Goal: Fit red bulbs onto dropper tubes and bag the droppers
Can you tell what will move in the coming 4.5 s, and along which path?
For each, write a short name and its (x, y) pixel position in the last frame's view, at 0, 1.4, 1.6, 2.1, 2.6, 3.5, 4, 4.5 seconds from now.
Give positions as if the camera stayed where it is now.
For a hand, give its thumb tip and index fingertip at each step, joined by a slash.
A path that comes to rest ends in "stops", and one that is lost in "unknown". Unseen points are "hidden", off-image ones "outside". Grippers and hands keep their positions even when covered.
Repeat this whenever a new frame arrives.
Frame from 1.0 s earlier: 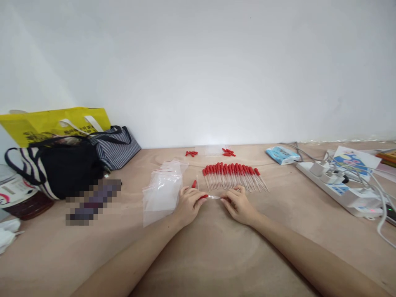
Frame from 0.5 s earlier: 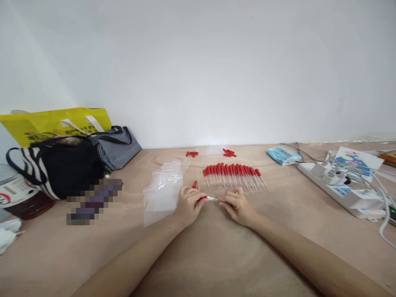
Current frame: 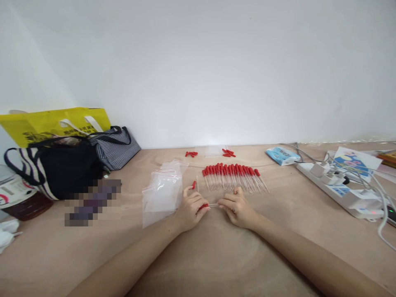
red rubber bulb: (204, 206) (204, 173) hidden hidden hidden hidden hidden hidden
red rubber bulb: (194, 185) (194, 185) (193, 184) (189, 188) (205, 199) (206, 196) (208, 204) (209, 207)
clear dropper tube: (199, 186) (199, 186) (199, 186) (198, 184) (221, 190) (216, 199) (217, 205) (217, 206)
left hand: (209, 206)/(208, 209) (193, 193)/(197, 189) (193, 193)/(195, 190) (188, 191)/(190, 186) (202, 200)/(207, 197) (206, 197)/(209, 199) (210, 205)/(210, 209) (210, 207)/(211, 211)
right hand: (221, 205)/(217, 207) (206, 179)/(206, 178) (200, 180)/(203, 182) (202, 187)/(203, 190) (231, 195)/(222, 191) (222, 204)/(218, 205) (227, 204)/(221, 208) (221, 206)/(218, 210)

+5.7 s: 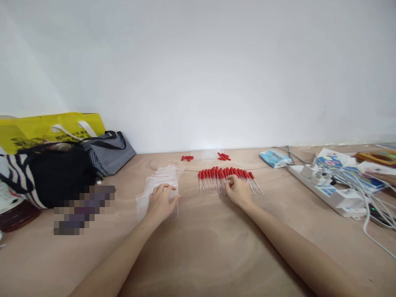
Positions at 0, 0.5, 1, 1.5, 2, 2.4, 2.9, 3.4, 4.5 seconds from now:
clear zip bag: (155, 210) (159, 208) (218, 212) (219, 214) (222, 215) (222, 213) (224, 211) (223, 213) (218, 213)
dropper with red bulb: hidden hidden hidden hidden hidden hidden (208, 179) (185, 183) (212, 214)
left hand: (177, 195)/(175, 191) (161, 197)/(159, 192) (200, 228)/(199, 217) (207, 222)/(215, 218) (210, 226)/(220, 215) (205, 186)/(206, 189) (222, 171)/(219, 173) (186, 177)/(182, 172) (204, 217)/(201, 208)
right hand: (226, 183)/(226, 182) (220, 179)/(220, 181) (231, 204)/(230, 205) (226, 229)/(218, 211) (228, 233)/(219, 198) (227, 227)/(220, 198) (226, 227)/(219, 200) (226, 227)/(219, 201) (221, 228)/(215, 200)

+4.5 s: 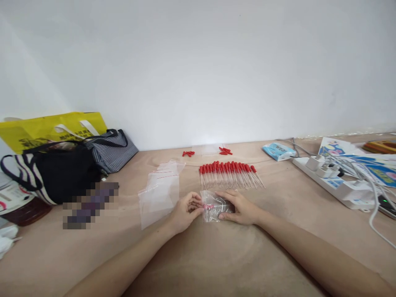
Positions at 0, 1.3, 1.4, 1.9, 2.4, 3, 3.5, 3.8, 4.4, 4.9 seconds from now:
dropper with red bulb: hidden (202, 176) (202, 176) (202, 174) (174, 189) (199, 203) (212, 202) stops
dropper with red bulb: hidden hidden hidden hidden hidden hidden (202, 177) (202, 177) (197, 176) (176, 194)
left hand: (204, 210)/(201, 202) (192, 203)/(193, 204) (191, 190)/(191, 190) (205, 168)/(201, 166) (171, 182)/(168, 178) (194, 205)/(193, 202) (200, 202)/(197, 200) (194, 184)/(191, 183) (194, 163)/(193, 163) (166, 183)/(162, 185)
right hand: (221, 221)/(215, 194) (229, 217)/(222, 196) stops

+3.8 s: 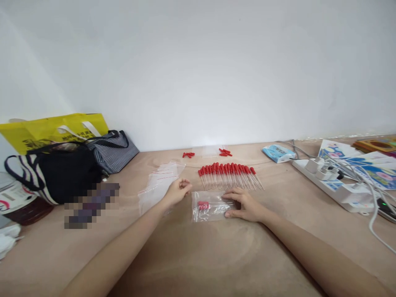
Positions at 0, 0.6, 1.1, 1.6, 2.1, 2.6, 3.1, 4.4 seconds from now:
dropper with red bulb: (201, 178) (197, 177) (175, 195) (203, 200) (212, 199) (216, 198) stops
dropper with red bulb: hidden hidden hidden hidden (203, 176) (203, 176) (203, 176) (197, 199)
left hand: (194, 186)/(190, 185) (194, 164)/(193, 165) (166, 184)/(162, 186) (192, 198)/(188, 197) (199, 200)/(201, 199) (201, 175)/(200, 175) (202, 163)/(200, 163) (188, 198)/(186, 195)

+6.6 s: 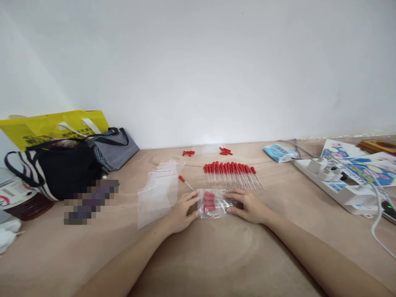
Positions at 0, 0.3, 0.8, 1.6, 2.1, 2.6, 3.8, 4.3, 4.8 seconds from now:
clear zip bag: (216, 204) (216, 204) (215, 204) (216, 205) (215, 204) (215, 203) (207, 216) (184, 196) (189, 175)
dropper with red bulb: (186, 183) (186, 184) (178, 196) (185, 197) (192, 201) (207, 201) hidden hidden hidden
clear zip bag: (156, 205) (156, 205) (156, 205) (156, 205) (156, 205) (156, 205) (156, 205) (156, 205) (175, 206)
left hand: (198, 208)/(203, 198) (180, 181)/(185, 180) (168, 193)/(169, 195) (176, 197)/(176, 201) (180, 200)/(184, 202) (201, 205)/(198, 200) (207, 216)/(204, 201) (186, 194)/(178, 193) unknown
right hand: (228, 211)/(222, 197) (228, 216)/(222, 199) (228, 217)/(221, 200) (228, 216)/(222, 199) (228, 217)/(222, 199) (227, 216)/(221, 199) (223, 223)/(216, 206) (225, 219)/(218, 204) (225, 218)/(219, 205)

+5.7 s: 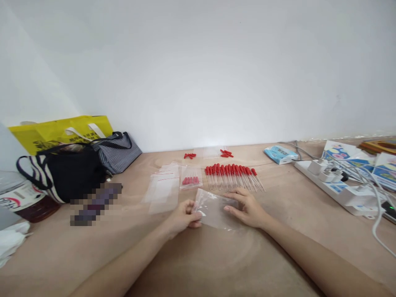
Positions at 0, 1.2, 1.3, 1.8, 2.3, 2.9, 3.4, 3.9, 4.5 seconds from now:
dropper with red bulb: hidden hidden hidden hidden hidden (213, 175) (187, 191) (189, 197) (205, 209)
left hand: (205, 215)/(198, 210) (211, 220)/(217, 204) (210, 219)/(214, 199) (199, 197)/(203, 196) (219, 173)/(215, 175) (214, 172)/(210, 165) (192, 182)/(186, 171) (191, 193)/(179, 189) (201, 210)/(197, 206)
right hand: (226, 211)/(222, 198) (228, 219)/(220, 201) (229, 215)/(221, 197) (230, 223)/(221, 196) stops

